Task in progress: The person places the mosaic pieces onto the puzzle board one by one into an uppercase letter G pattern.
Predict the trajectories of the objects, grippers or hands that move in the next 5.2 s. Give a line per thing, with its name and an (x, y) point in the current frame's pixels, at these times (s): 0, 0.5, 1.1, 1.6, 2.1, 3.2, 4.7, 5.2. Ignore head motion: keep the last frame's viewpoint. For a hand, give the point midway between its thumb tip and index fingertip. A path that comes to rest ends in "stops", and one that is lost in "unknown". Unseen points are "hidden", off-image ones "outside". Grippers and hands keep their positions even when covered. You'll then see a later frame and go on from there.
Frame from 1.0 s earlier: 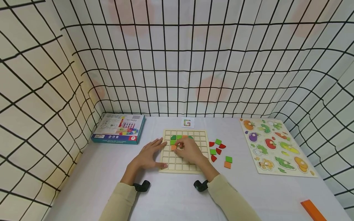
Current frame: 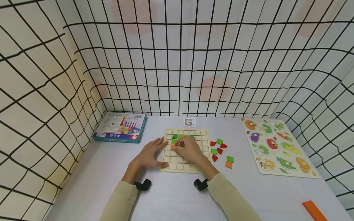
green square tile: (230, 159) (230, 159) (230, 159) (230, 159) (230, 159) (228, 153) (179, 153) (174, 153)
right hand: (177, 147) (189, 146) (211, 147) (229, 152) (233, 155) (232, 154) (183, 154) (179, 153)

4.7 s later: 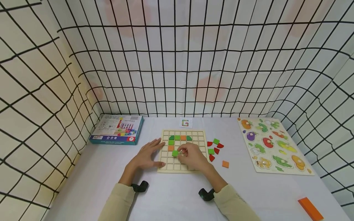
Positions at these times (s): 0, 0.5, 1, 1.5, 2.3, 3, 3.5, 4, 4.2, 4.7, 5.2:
red quarter-circle tile: (212, 158) (212, 158) (212, 158) (212, 158) (212, 157) (212, 157) (215, 157) (215, 155) (211, 154) (190, 155) (175, 158)
right hand: (180, 154) (176, 154) (175, 153) (175, 154) (202, 153) (215, 158) (219, 158) (219, 155) (215, 155) (194, 156) (180, 159)

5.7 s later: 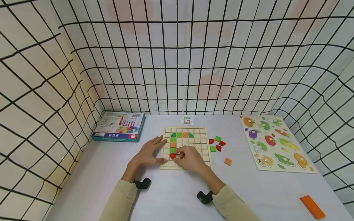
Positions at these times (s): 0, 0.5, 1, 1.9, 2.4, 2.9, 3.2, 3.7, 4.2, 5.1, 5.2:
green square tile: (213, 149) (213, 149) (213, 149) (213, 149) (213, 149) (214, 149) (214, 149) (204, 150) (191, 154) (180, 157) (180, 157)
right hand: (177, 157) (177, 157) (179, 156) (212, 150) (216, 149) (217, 150) (217, 150) (206, 152) (194, 155) (183, 157) (183, 157)

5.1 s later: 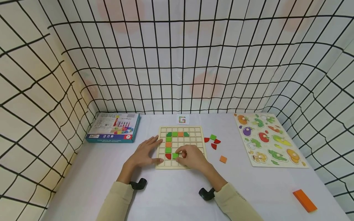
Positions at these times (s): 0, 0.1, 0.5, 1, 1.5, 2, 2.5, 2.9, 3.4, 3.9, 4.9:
orange square tile: (223, 159) (223, 159) (223, 159) (223, 159) (223, 159) (223, 159) (223, 159) (223, 159) (223, 158) (218, 154) (191, 153)
right hand: (178, 157) (178, 157) (177, 157) (182, 153) (199, 146) (212, 146) (219, 146) (223, 156) (226, 158) (221, 154) (193, 154)

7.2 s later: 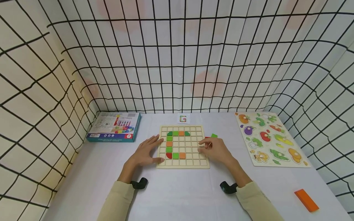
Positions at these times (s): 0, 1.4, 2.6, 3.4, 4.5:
red quarter-circle tile: hidden (215, 146) (204, 148) (191, 154) (189, 155)
right hand: (201, 147) (218, 146) (206, 148) (191, 155) (190, 156)

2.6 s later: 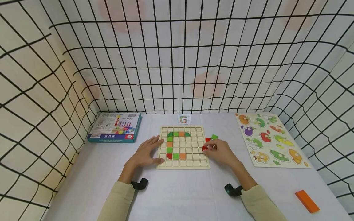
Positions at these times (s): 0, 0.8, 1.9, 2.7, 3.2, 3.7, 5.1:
red quarter-circle tile: (205, 149) (191, 154) stops
green square tile: (215, 137) (215, 137) (215, 137) (214, 137) (214, 137) (214, 138) (195, 146)
right hand: (206, 149) (192, 156) (190, 157) (206, 142) (216, 137) (217, 138) (198, 147)

